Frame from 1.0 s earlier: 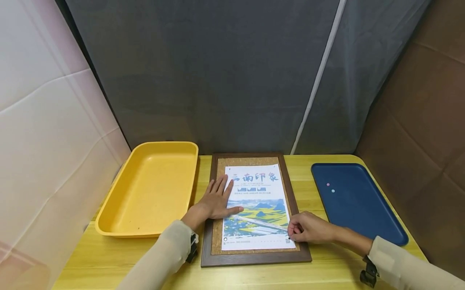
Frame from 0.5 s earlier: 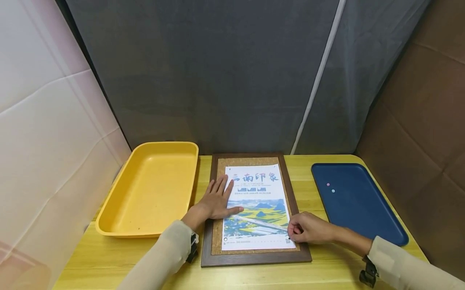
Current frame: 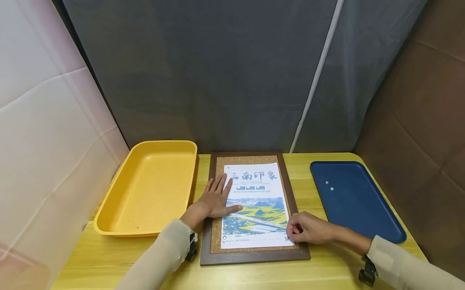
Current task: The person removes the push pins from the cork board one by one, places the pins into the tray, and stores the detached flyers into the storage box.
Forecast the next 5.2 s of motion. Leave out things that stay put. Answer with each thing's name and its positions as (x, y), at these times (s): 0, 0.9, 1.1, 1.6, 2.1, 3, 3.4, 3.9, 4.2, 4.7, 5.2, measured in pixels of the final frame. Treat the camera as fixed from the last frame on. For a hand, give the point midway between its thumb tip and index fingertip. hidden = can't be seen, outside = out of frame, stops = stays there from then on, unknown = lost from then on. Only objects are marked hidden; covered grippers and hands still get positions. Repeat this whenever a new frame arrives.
dark push pin: (288, 238) (289, 226) (291, 223) (297, 214) (303, 205) (317, 194) (324, 194) (330, 194) stops
right hand: (280, 237) (281, 226) (282, 223) (288, 214) (295, 204) (309, 195) (315, 193) (321, 194) stops

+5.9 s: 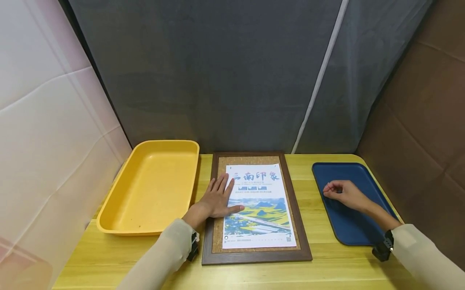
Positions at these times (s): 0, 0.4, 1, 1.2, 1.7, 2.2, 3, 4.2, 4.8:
right hand: (313, 193) (300, 194) (280, 202) (274, 206) (260, 214) (249, 220) (230, 230) (219, 234) (219, 234)

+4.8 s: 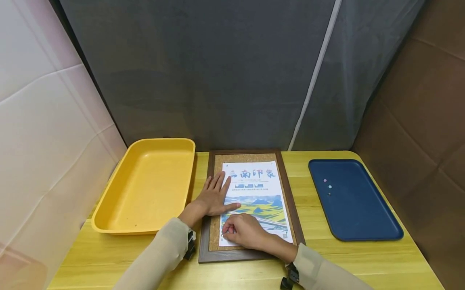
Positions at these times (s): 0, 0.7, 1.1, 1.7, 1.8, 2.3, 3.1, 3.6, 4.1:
dark push pin: (222, 234) (223, 235) (223, 236) (224, 238) (225, 238) (230, 234) (246, 224) (259, 217) (270, 208)
right hand: (215, 232) (216, 233) (217, 235) (217, 237) (218, 237) (223, 233) (237, 223) (250, 215) (262, 208)

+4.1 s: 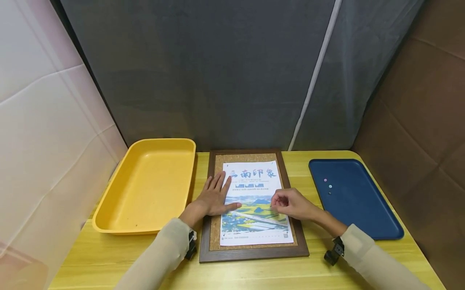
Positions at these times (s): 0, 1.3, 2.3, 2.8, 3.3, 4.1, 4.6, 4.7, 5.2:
dark push pin: (271, 208) (303, 194) (325, 187) (333, 191) (335, 192) (336, 191) hidden hidden hidden
right hand: (263, 207) (293, 194) (315, 188) (322, 190) (325, 191) (325, 187) (313, 178) (310, 178) (286, 182)

